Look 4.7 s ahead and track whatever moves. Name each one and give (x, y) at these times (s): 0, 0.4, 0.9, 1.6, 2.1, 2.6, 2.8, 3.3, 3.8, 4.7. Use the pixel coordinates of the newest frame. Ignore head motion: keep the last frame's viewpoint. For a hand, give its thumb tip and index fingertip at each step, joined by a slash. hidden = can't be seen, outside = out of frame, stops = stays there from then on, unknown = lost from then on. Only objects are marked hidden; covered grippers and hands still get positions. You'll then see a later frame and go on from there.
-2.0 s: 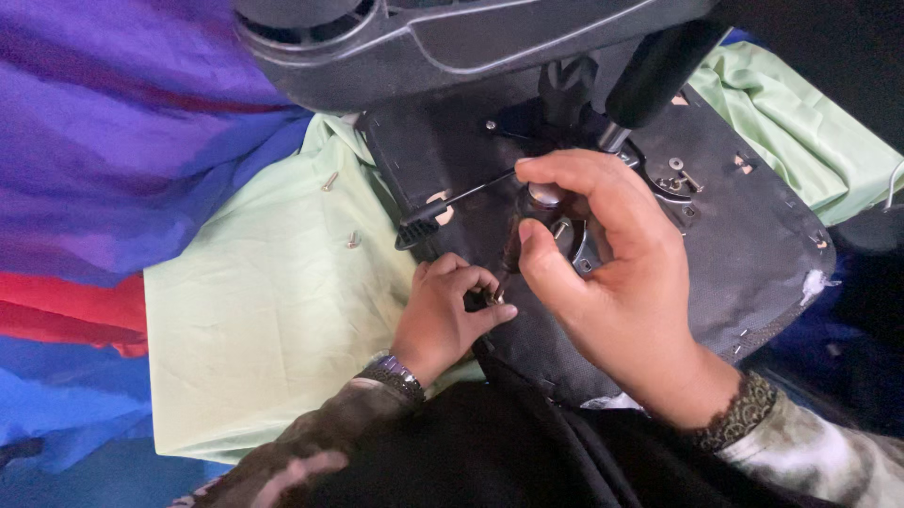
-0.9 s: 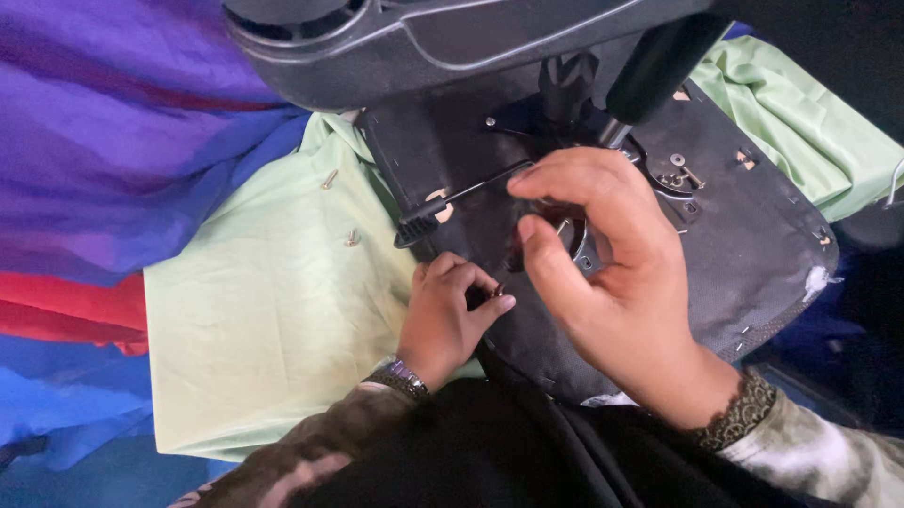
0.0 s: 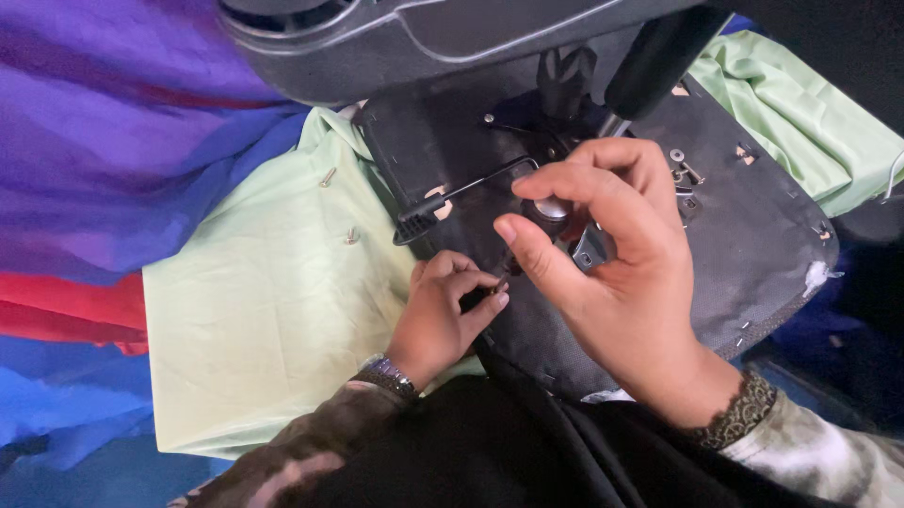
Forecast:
right hand: (513, 231)/(528, 186) (528, 227)/(525, 178) (534, 233)/(523, 174) (533, 226)/(532, 171) (541, 232)/(525, 187) (540, 244)/(517, 202) (477, 244)/(495, 208) (512, 245)/(509, 200) (523, 226)/(522, 172) (502, 247)/(516, 181)

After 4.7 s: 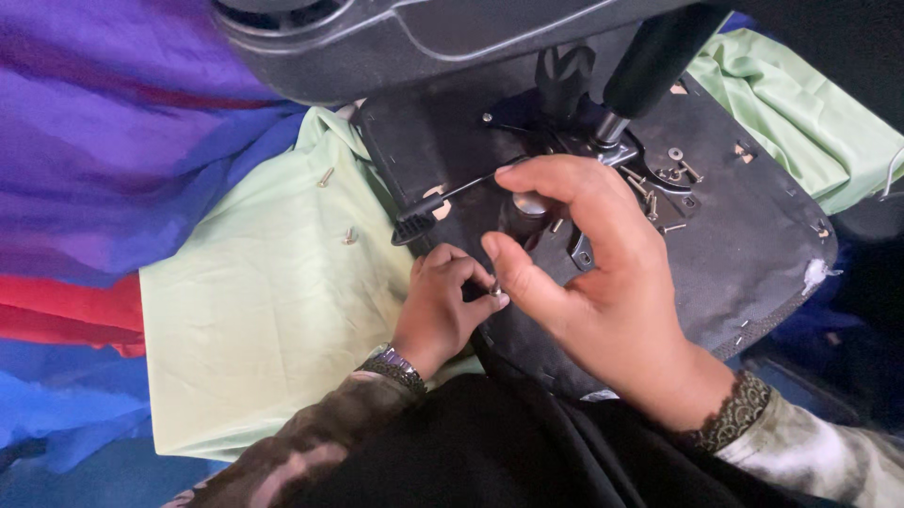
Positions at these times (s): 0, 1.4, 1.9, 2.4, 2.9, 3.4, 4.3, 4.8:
screwdriver with dark red handle: (518, 230) (509, 233) (504, 231) (498, 228) (569, 213) (598, 205) (758, 202) (768, 226)
metal screw: (496, 291) (494, 287) (493, 288) (487, 287) (493, 286) (514, 260) hidden hidden
left hand: (502, 302)/(485, 288) (502, 301)/(491, 286) (499, 300)/(489, 282) (496, 300)/(479, 286) (501, 295)/(488, 286) (513, 266)/(504, 249) (554, 327)/(526, 268) (525, 269)/(526, 249)
right hand: (501, 245)/(516, 179) (496, 242)/(498, 197) (492, 245)/(499, 186) (477, 242)/(492, 175) (589, 178)/(633, 121) (631, 166)/(675, 116) (821, 199)/(865, 144) (860, 220)/outside

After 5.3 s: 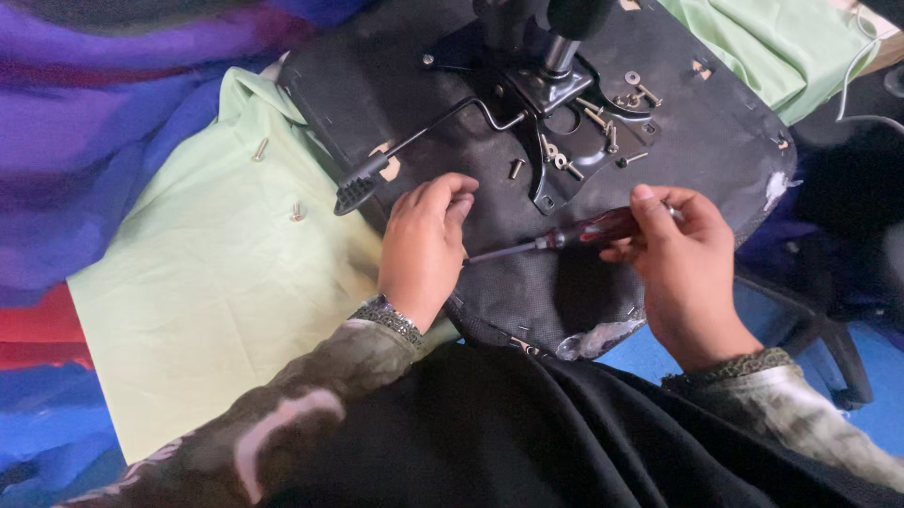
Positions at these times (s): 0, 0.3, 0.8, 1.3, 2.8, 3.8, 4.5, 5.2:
screwdriver with dark red handle: (590, 230) (570, 227) (573, 221) (561, 220) (540, 223) stops
metal screw: (573, 171) (573, 171) (573, 171) (573, 171) hidden (558, 167) (548, 182) (539, 195)
metal washer: (561, 161) (561, 161) (561, 161) (561, 161) hidden (531, 194) hidden hidden
left hand: (468, 202)/(470, 184) (473, 205)/(485, 194) (464, 208)/(475, 189) (505, 171)/(510, 158) (534, 198)/(532, 180) (524, 193)/(526, 178) (511, 199)/(522, 170) (531, 196)/(528, 190)
right hand: (645, 193)/(639, 195) (616, 214)/(629, 194) (609, 214)/(632, 184) (623, 211)/(609, 177) (564, 191)/(550, 180) (565, 179)/(561, 162) (559, 198)/(541, 176) (556, 203)/(552, 171)

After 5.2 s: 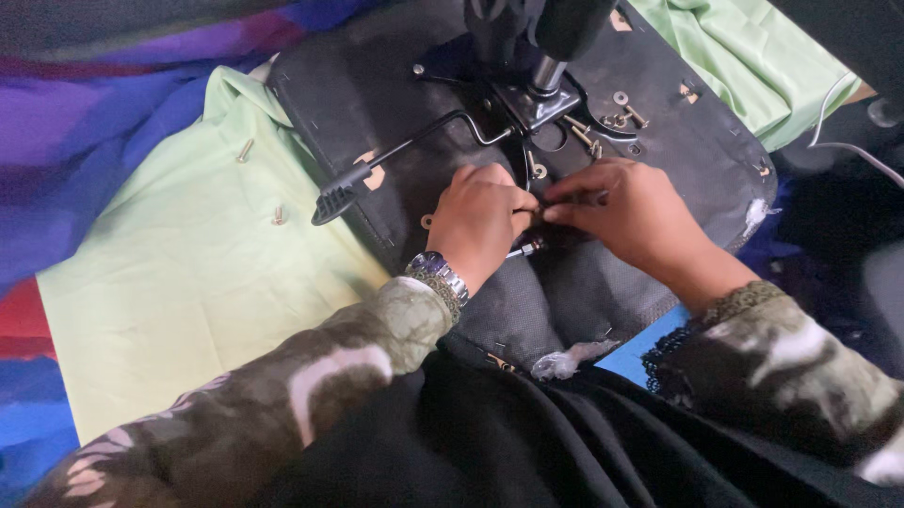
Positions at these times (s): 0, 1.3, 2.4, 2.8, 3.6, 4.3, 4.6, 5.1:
screwdriver with dark red handle: (541, 246) (688, 165) (647, 154) (611, 151) (665, 163) (656, 167) (641, 171) (645, 172)
left hand: (530, 212)/(528, 206) (539, 222)/(532, 213) (549, 220)/(530, 211) (546, 223)/(531, 207) (543, 222)/(543, 195) (552, 236)/(551, 217) (555, 196)/(549, 196) (537, 202)/(540, 205)
right hand: (555, 220)/(552, 190) (739, 142)/(740, 126) (669, 129)/(692, 97) (609, 132)/(633, 88) (666, 125)/(705, 103) (648, 130)/(691, 105) (634, 133)/(674, 110) (635, 130)/(675, 106)

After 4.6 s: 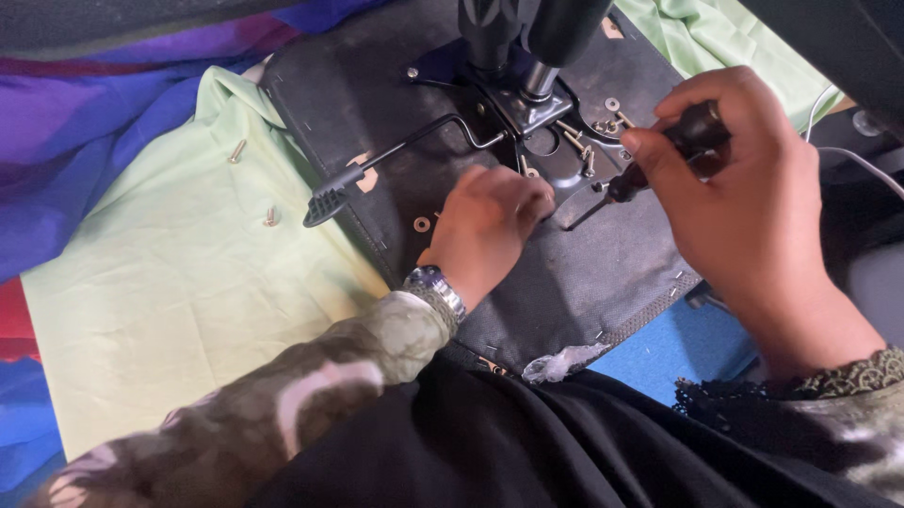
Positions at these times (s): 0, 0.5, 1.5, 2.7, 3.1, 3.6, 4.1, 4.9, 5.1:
screwdriver with dark red handle: (638, 175) (642, 175) (644, 176) (630, 164) (622, 167) (612, 158) (615, 159) (584, 175) (607, 161)
metal screw: (542, 220) (534, 214) hidden (531, 218) (537, 219) (523, 219) (530, 225) (532, 221) (536, 219)
left hand: (550, 198)/(545, 198) (532, 204)/(535, 207) (530, 218)/(532, 223) (541, 236)/(531, 213) (539, 228)/(531, 218) (541, 232)/(529, 215) (545, 239)/(529, 223) stops
right hand: (631, 136)/(670, 114) (631, 133)/(671, 110) (638, 132)/(675, 109) (625, 128)/(664, 103) (627, 145)/(662, 101) (589, 166)/(633, 104) (591, 164)/(633, 111) (565, 195)/(590, 145) (580, 164)/(622, 115)

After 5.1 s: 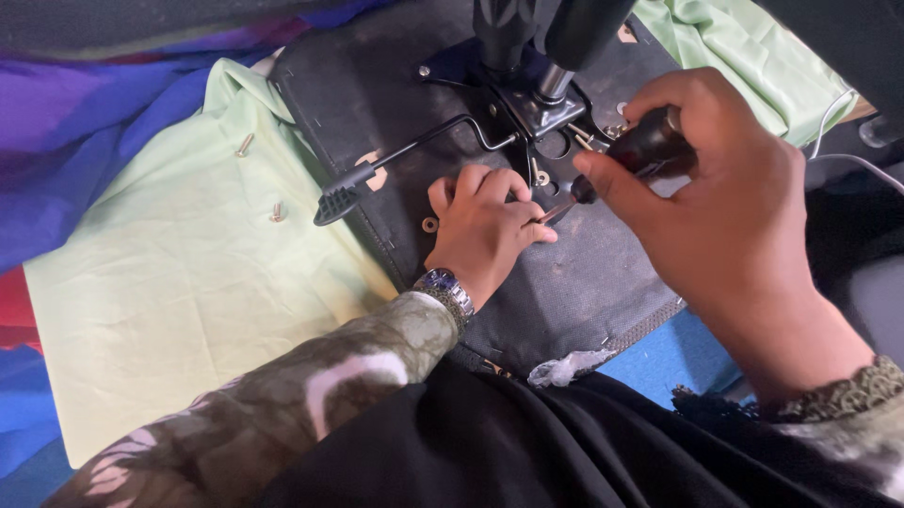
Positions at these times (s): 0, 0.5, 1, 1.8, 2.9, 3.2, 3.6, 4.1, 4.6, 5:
screwdriver with dark red handle: (616, 162) (595, 172) (589, 160) (575, 156) (577, 151) (582, 156) (587, 147) (575, 151) (588, 147) (597, 149)
right hand: (588, 165)/(632, 116) (554, 180)/(594, 127) (580, 185)/(579, 102) (545, 177)/(552, 104) (547, 174)/(548, 94) (539, 132)/(566, 94) (589, 157)/(584, 67) (569, 163)/(566, 89) (573, 169)/(573, 90) (563, 159)/(578, 100)

